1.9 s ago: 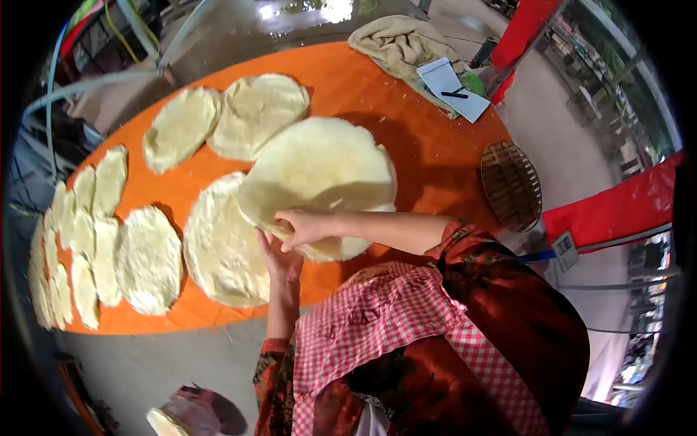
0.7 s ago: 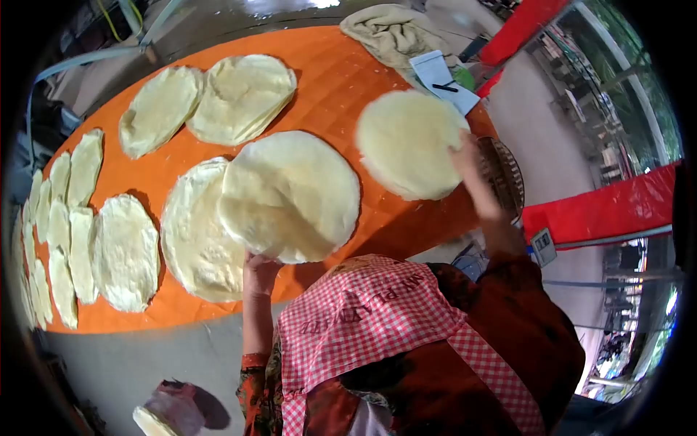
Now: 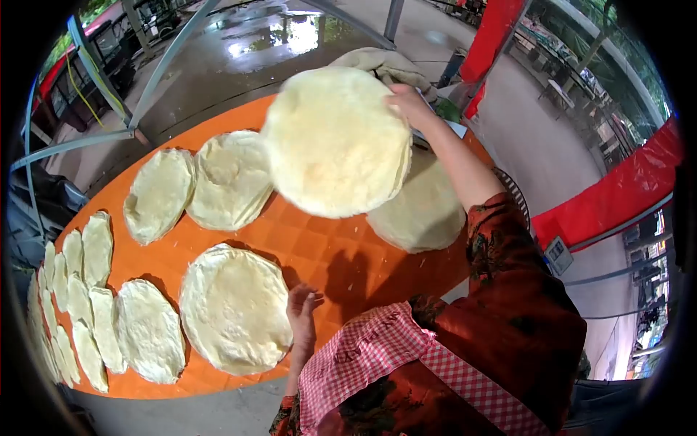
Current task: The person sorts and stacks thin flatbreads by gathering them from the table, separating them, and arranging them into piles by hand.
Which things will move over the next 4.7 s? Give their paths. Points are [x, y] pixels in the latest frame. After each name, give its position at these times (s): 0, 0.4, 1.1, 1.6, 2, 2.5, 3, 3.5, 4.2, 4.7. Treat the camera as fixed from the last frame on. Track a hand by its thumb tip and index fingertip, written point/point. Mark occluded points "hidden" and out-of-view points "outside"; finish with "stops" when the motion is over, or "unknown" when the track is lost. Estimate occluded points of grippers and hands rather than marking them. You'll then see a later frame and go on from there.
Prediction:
stack of thin round flatbreads: [230, 180] [230, 180] [189, 156] [247, 274] [245, 272] [252, 265] [254, 271] [249, 251] [298, 190] [298, 190]
left hand: [311, 295]/[306, 287] [335, 290]/[332, 283] [305, 289]/[303, 285] [222, 320]/[231, 302] [220, 324]/[232, 299] [256, 317]/[255, 309] [256, 326]/[257, 315] [229, 321]/[224, 304] [263, 380]/[254, 371] [235, 391]/[228, 380]
right hand: [385, 104]/[380, 100] [300, 178]/[302, 180] [165, 153]/[170, 145] [276, 325]/[252, 302] [262, 308]/[248, 295] [251, 281]/[256, 281] [324, 98]/[329, 93] [252, 260]/[248, 262] [317, 280]/[321, 279] [271, 303]/[274, 291]

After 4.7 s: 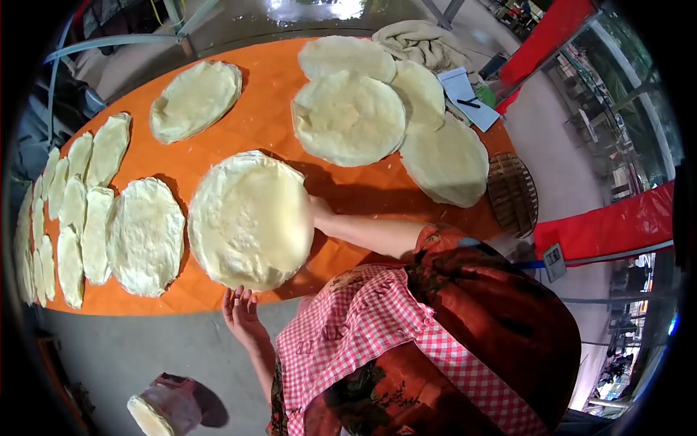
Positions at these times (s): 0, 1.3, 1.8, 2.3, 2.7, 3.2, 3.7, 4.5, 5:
stack of thin round flatbreads: [251, 220] [245, 244] [248, 239] [242, 268] [236, 266] [248, 259] [232, 261] [220, 287] [171, 264]
thin round flatbread: hidden hidden hidden [398, 169] [447, 187] [449, 213] stops
thin round flatbread: hidden hidden hidden hidden hidden hidden hidden [360, 186] [380, 215]
left hand: [236, 301]/[230, 289] [231, 307]/[243, 284] [251, 298]/[247, 286] [221, 321]/[226, 311] [207, 313]/[209, 305] [213, 303]/[212, 286] [215, 295]/[216, 282] [155, 290]/[158, 285] [123, 261]/[125, 247]
right hand: [294, 215]/[298, 206] [260, 287]/[252, 280] [249, 272]/[255, 269] [438, 194]/[434, 190] [489, 200]/[488, 196] [251, 314]/[241, 278] [233, 297]/[237, 290] [409, 199]/[408, 198] [433, 240]/[437, 231]

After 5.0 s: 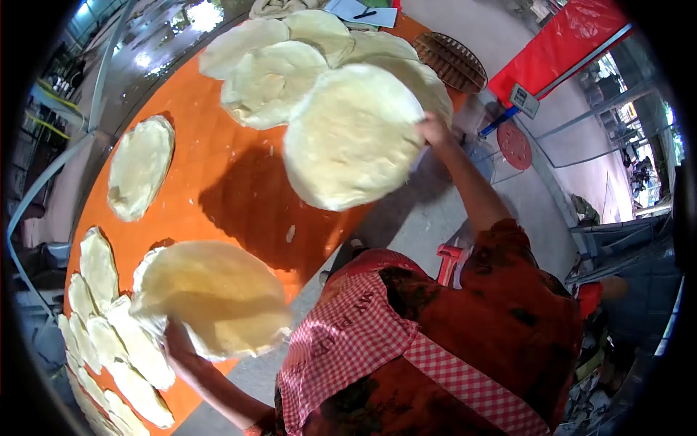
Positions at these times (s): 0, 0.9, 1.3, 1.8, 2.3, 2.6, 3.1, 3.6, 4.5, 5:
stack of thin round flatbreads: [212, 299] [296, 97] [316, 89] stops
thin round flatbread: [354, 136] [352, 158] stops
stack of thin round flatbreads: [141, 167] [141, 167] [141, 167] [132, 165] [119, 234] [163, 273] [161, 275] [166, 270] [186, 269] [168, 269]
left hand: [169, 325]/[163, 313] [207, 310]/[205, 304] [247, 305]/[243, 302] [239, 268]/[228, 262] [148, 312]/[152, 286] [153, 327]/[162, 302] [150, 320]/[158, 302] [152, 317]/[159, 300] [172, 332]/[175, 317] [158, 322]/[162, 307]
right hand: [410, 121]/[408, 114] [352, 64]/[349, 55] [217, 160]/[218, 157] [139, 148]/[139, 143] [123, 293]/[114, 286] [177, 327]/[165, 302] [163, 319]/[164, 303] [162, 305]/[168, 300] [193, 126]/[192, 123] [166, 302]/[164, 295]

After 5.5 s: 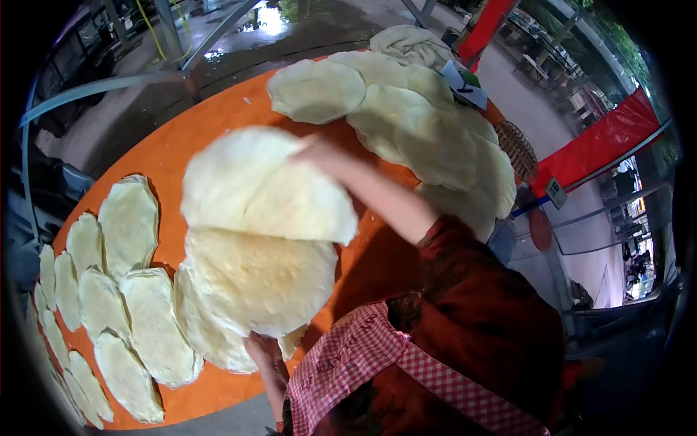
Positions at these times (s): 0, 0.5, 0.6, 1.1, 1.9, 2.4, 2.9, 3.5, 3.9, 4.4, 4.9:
stack of thin round flatbreads: [261, 278] [288, 266] [292, 257] [375, 161] [409, 173] [409, 173] [409, 173] [409, 173] [409, 173] [409, 173] hidden
thin round flatbread: [267, 187] [337, 148] [337, 148] [337, 148] [337, 148] [337, 148] [337, 148] [337, 148] [337, 148] hidden hidden
stack of thin round flatbreads: [212, 327] [212, 327] [212, 327] [212, 327] [240, 304] [219, 316] [247, 318] [247, 316] [249, 313] [247, 316] [251, 313]
thin round flatbread: hidden hidden hidden hidden hidden hidden hidden hidden hidden [297, 235] [410, 256]
left hand: [250, 324]/[248, 314] [256, 327]/[258, 316] [255, 313]/[258, 301] [256, 337]/[254, 322] [252, 379]/[247, 369] [197, 389]/[203, 359] [218, 384]/[232, 355] [234, 374]/[241, 354] [234, 374]/[239, 355] [241, 379]/[239, 365] [230, 386]/[228, 365]
right hand: [290, 167]/[291, 168] [337, 176]/[333, 166] [307, 266]/[293, 259] [439, 153]/[433, 144] [286, 300]/[292, 297] [225, 381]/[217, 371] [259, 378]/[246, 358] [253, 357]/[253, 355] [260, 362]/[253, 356] [354, 245]/[347, 238] [359, 321]/[357, 301]

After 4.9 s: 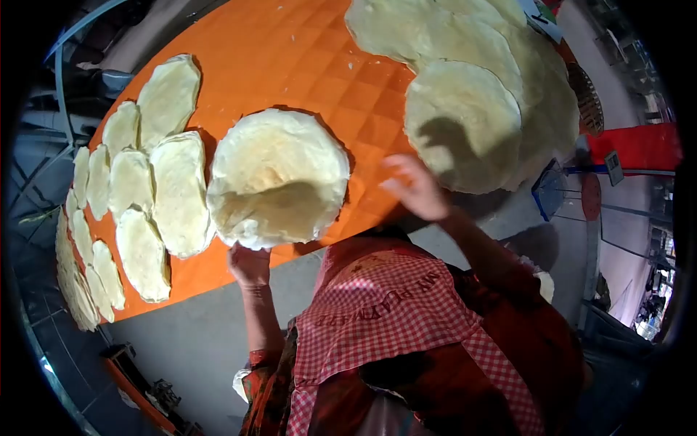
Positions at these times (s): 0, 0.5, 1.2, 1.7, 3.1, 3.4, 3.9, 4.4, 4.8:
stack of thin round flatbreads: [279, 178] [243, 195] [256, 189] [237, 148] hidden hidden hidden hidden hidden
stack of thin round flatbreads: [169, 100] [169, 100] [169, 100] [169, 100] [99, 112] [158, 188] [182, 176] [196, 173] [193, 167]
left hand: [232, 244]/[237, 222] [243, 236]/[242, 222] [233, 236]/[235, 227] [189, 187]/[197, 173] [222, 193]/[220, 186] [141, 223]/[153, 202] [182, 219]/[189, 209] [177, 234]/[184, 221] [171, 232]/[179, 216]
right hand: [391, 186]/[393, 162] [255, 230]/[252, 218] [441, 55]/[451, 52] [218, 133]/[219, 133] [92, 118]/[92, 117] [161, 225]/[162, 211] [175, 202]/[181, 201] outside [206, 124]/[205, 113]

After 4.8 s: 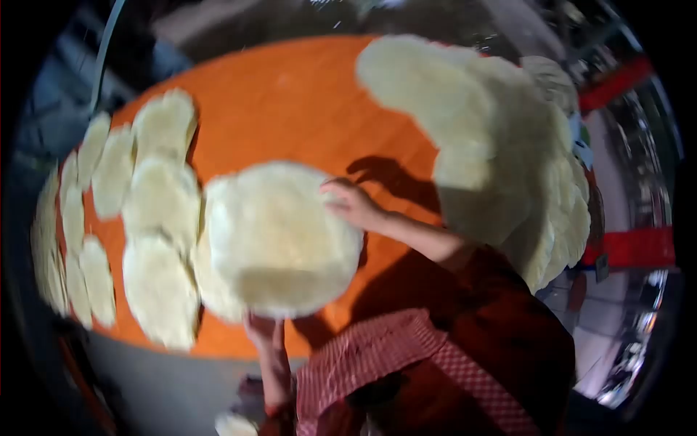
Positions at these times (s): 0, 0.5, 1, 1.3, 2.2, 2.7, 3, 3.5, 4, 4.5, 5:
stack of thin round flatbreads: [285, 238] [274, 242] [279, 239] [280, 239] [277, 260] [403, 217] [477, 264] [476, 270] stops
stack of thin round flatbreads: [215, 278] [215, 278] [215, 278] [215, 278] [215, 278] [215, 278] [215, 278] [215, 278] [242, 255] [166, 217] [263, 273]
left hand: [244, 308]/[253, 288] [245, 303]/[249, 288] [255, 305]/[249, 285] [259, 305]/[253, 288] [260, 315]/[253, 301] [261, 343]/[262, 311] [308, 338]/[309, 330] [301, 366]/[299, 359] [222, 358]/[221, 353] [188, 316]/[200, 307] [200, 303]/[223, 291]
right hand: [331, 203]/[329, 187] [270, 307]/[264, 285] [284, 292]/[274, 278] [281, 276]/[286, 271] [395, 231]/[401, 206] [485, 262]/[483, 250] [508, 307]/[511, 295] [425, 312]/[430, 308] [263, 269]/[265, 264] [145, 262]/[144, 247] [272, 330]/[268, 307]

